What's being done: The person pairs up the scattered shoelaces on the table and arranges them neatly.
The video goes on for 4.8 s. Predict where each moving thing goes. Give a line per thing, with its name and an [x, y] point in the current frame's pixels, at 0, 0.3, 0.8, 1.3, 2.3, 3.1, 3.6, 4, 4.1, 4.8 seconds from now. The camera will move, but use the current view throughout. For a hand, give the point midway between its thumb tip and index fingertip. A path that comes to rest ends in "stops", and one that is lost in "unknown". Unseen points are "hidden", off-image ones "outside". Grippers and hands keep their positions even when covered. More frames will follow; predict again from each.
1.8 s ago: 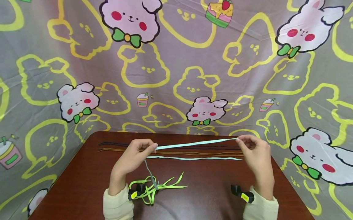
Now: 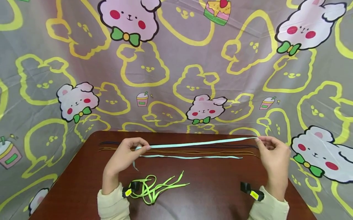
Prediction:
light blue shoelace: [188, 144] [190, 143] [192, 143] [187, 144] [183, 157] stops
left hand: [150, 149] [149, 145] [146, 142] [135, 141] [126, 152] [121, 157] [123, 153] [137, 150] [139, 150] [150, 151]
right hand: [258, 139] [260, 140] [263, 142] [259, 146] [243, 162] [242, 163] [240, 156] [196, 157] [187, 161] [173, 185]

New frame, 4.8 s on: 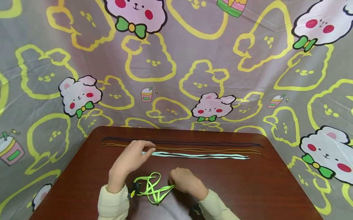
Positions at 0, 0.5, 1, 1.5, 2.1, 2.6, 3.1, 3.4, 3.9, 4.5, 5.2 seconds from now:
neon green shoelace: [156, 191] [156, 190] [158, 189] [159, 190] [160, 182] [162, 171] [161, 159] [162, 155] [171, 149] [178, 146] [183, 145]
left hand: [155, 150] [165, 154] [169, 156] [178, 156] [186, 161] [181, 164] [174, 162] [170, 159] [159, 156] [150, 153] [140, 151]
right hand: [178, 185] [177, 183] [174, 181] [174, 174] [181, 162] [191, 157] [200, 153] [205, 150] [214, 147] [223, 144] [236, 142]

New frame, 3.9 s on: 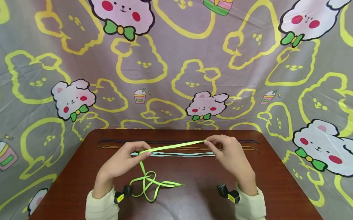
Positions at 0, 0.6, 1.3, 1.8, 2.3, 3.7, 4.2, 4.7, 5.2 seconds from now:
neon green shoelace: [163, 148] [170, 145] [175, 144] [178, 143] [182, 143] [207, 162] [205, 163] [205, 163] [190, 162]
left hand: [151, 155] [142, 153] [132, 150] [129, 150] [127, 147] [124, 142] [155, 157] [157, 162] [140, 158]
right hand: [205, 144] [214, 141] [227, 139] [235, 137] [243, 136] [248, 141] [244, 145] [243, 146] [247, 151]

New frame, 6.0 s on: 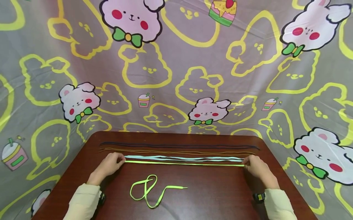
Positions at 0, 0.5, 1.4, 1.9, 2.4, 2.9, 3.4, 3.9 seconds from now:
neon green shoelace: [147, 188] [147, 188] [147, 188] [147, 187] [153, 193] [148, 183] [159, 176] [169, 174]
left hand: [124, 163] [123, 164] [156, 200] [149, 208] [155, 195] [146, 186] [134, 176] [124, 171]
right hand: [244, 167] [245, 168] [183, 190] [177, 197] [177, 196] [198, 186] [218, 183] [233, 183]

